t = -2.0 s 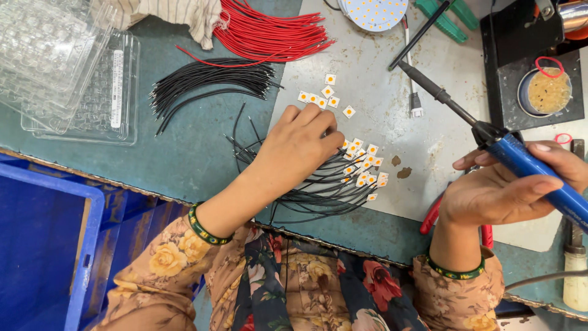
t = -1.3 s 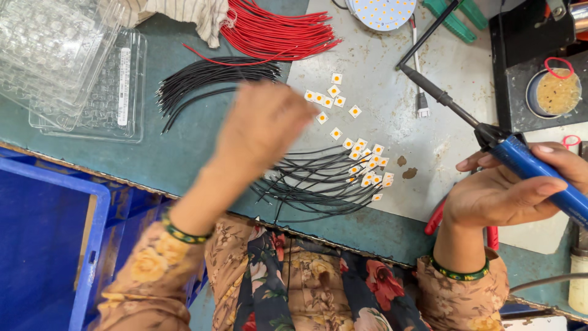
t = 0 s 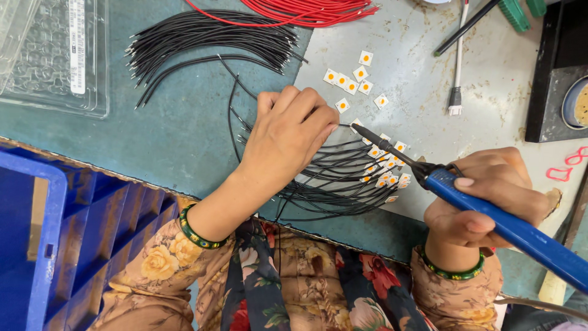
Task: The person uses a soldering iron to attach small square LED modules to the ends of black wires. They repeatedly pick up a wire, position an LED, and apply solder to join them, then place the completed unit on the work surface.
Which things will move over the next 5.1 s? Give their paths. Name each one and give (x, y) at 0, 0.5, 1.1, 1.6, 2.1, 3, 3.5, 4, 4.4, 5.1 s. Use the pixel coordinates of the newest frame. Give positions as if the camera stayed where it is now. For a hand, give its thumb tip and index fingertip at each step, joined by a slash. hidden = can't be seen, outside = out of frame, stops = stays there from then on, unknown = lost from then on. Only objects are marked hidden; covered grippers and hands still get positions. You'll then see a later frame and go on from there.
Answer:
blue soldering iron: (450, 187) (445, 188) (443, 194) (480, 192) (573, 182) outside outside outside (583, 170) (488, 186)
square LED module: (381, 101) (381, 101) (381, 101) (381, 101) (381, 101) (358, 103) (350, 109) stops
black wire: (280, 109) (282, 111) (280, 110) (280, 108) (294, 115) (300, 119) (304, 121) (304, 121) (304, 121) hidden
black wire: hidden hidden hidden hidden hidden hidden hidden (217, 4) (224, 12) (273, 98)
left hand: (334, 128)/(333, 120) (334, 130)/(333, 121) (335, 129)/(334, 119) (334, 127)/(333, 118) (354, 127)/(355, 113) (357, 110)/(364, 96) (261, 39)/(258, 27) (263, 16)/(261, 11) (261, 21)/(254, 15) (323, 115)/(324, 103)
right hand: (478, 221)/(486, 182) (470, 220)/(481, 184) (463, 226)/(480, 189) (524, 235)/(524, 199) outside outside outside outside outside (543, 237)/(541, 193)

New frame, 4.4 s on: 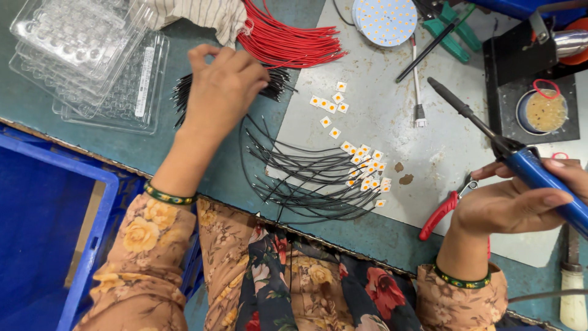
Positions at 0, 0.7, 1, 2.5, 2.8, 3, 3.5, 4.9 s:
blue soldering iron: (524, 165) (434, 176) (409, 168) (390, 168) (382, 167) (380, 168) (398, 168) (428, 160)
black wire: (241, 77) (275, 131) (269, 143) (272, 146) (271, 146) (271, 146) (271, 147) (284, 146)
left hand: (265, 81)/(260, 78) (311, 140)/(309, 130) (310, 145)/(309, 139) (316, 150)/(311, 143) (315, 147)/(311, 142) (314, 148)/(310, 142) (314, 148)/(310, 142) (284, 86)/(284, 75)
right hand: (569, 194)/(554, 166) (471, 204)/(477, 178) (432, 191)/(445, 164) (403, 183)/(420, 163) (389, 182)/(407, 164) (388, 184)/(407, 165) (412, 186)/(433, 165) (452, 185)/(460, 157)

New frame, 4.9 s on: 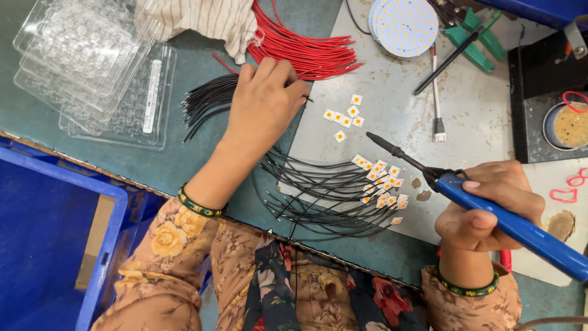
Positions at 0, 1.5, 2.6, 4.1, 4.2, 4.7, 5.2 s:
blue soldering iron: (456, 188) (461, 179) (462, 179) (404, 180) (404, 180) (395, 176) (375, 180)
black wire: (266, 90) (306, 129) (285, 130) (274, 127) (274, 127) (271, 129) (268, 133)
left hand: (303, 102)/(304, 92) (348, 143)/(350, 138) (327, 138)/(327, 132) (316, 143)/(327, 134) (319, 143)/(327, 135) (320, 144)/(328, 136) (324, 143)/(326, 139)
right hand: (483, 219)/(490, 186) (501, 212)/(506, 180) (503, 207)/(508, 177) (417, 201)/(433, 180) (418, 201)/(434, 180) (405, 190)/(422, 172) (367, 183)/(387, 173)

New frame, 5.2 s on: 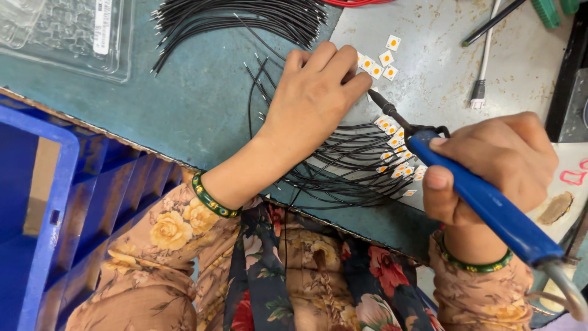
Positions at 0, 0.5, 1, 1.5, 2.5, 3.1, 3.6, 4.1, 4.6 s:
blue soldering iron: (435, 154) (514, 172) (543, 171) (573, 174) (584, 163) (581, 164) (491, 166) (450, 156) (449, 157)
square LED module: (372, 94) (369, 95) (379, 101) (397, 110) stops
black wire: (294, 67) (292, 71) (314, 101) (350, 120) (350, 120) (350, 120) hidden hidden hidden
black wire: hidden hidden hidden hidden outside (288, 56) (274, 81) (273, 87) (274, 86)
left hand: (353, 91)/(357, 85) (348, 91)/(354, 87) (346, 110)/(358, 101) (372, 62)/(388, 31) outside (323, 68)/(334, 56) (334, 105)/(332, 96) (331, 105)/(331, 98) (328, 104)/(332, 97)
right hand: (429, 158)/(451, 146) (559, 208)/(554, 173) outside outside outside outside (552, 216)/(549, 176) (482, 186)/(488, 156) (476, 184)/(485, 153)

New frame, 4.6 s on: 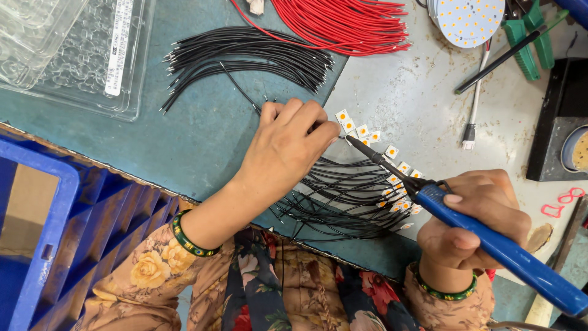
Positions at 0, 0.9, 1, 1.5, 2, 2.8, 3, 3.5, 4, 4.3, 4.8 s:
blue soldering iron: (441, 203) (455, 204) (447, 201) (436, 197) (419, 198) (531, 216) (526, 210) (527, 214) (530, 213) (542, 218) (540, 209)
square LED module: (351, 138) (351, 138) (351, 138) (351, 138) (351, 138) (354, 145) (362, 158) (414, 171) stops
black wire: (276, 120) (276, 121) (276, 121) (275, 121) (274, 121) (281, 125) (287, 137) (312, 146) hidden hidden hidden
left hand: (327, 139)/(332, 134) (328, 136)/(333, 131) (328, 138)/(330, 133) (328, 136)/(332, 131) (325, 135)/(330, 132) (327, 142)/(331, 138) (338, 156)/(338, 150) (361, 147)/(371, 134) (369, 138)/(383, 126) (366, 134)/(373, 125) (305, 57)/(309, 42)
right hand: (466, 235)/(472, 200) (487, 241)/(497, 205) (481, 238)/(492, 203) (460, 225)/(470, 195) (424, 209)/(440, 187) (587, 260)/(578, 221) outside/(571, 221) (583, 255)/(561, 223) (581, 255)/(558, 217) outside/(559, 220) outside/(551, 210)

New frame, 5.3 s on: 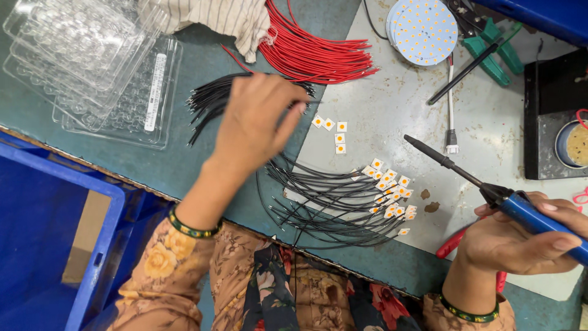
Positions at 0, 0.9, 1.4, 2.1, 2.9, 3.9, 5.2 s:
blue soldering iron: (519, 209) (508, 215) (510, 216) (505, 213) (508, 218) (492, 216) (429, 210)
square LED module: (340, 148) (340, 148) (340, 148) (340, 148) (336, 153) (346, 161) (346, 161)
black wire: (266, 99) (279, 145) (291, 150) (281, 168) (277, 157) (284, 171) (283, 172)
left hand: (303, 110)/(301, 102) (325, 156)/(322, 151) (338, 164)/(336, 159) (329, 169)/(325, 164) (326, 154)/(322, 150) (330, 170)/(328, 165) (331, 169)/(328, 164)
right hand: (574, 241)/(547, 215) (559, 249)/(536, 222) (571, 250)/(542, 222) (559, 245)/(536, 211) (564, 245)/(540, 220) (540, 245)/(524, 219) (450, 237)/(460, 210)

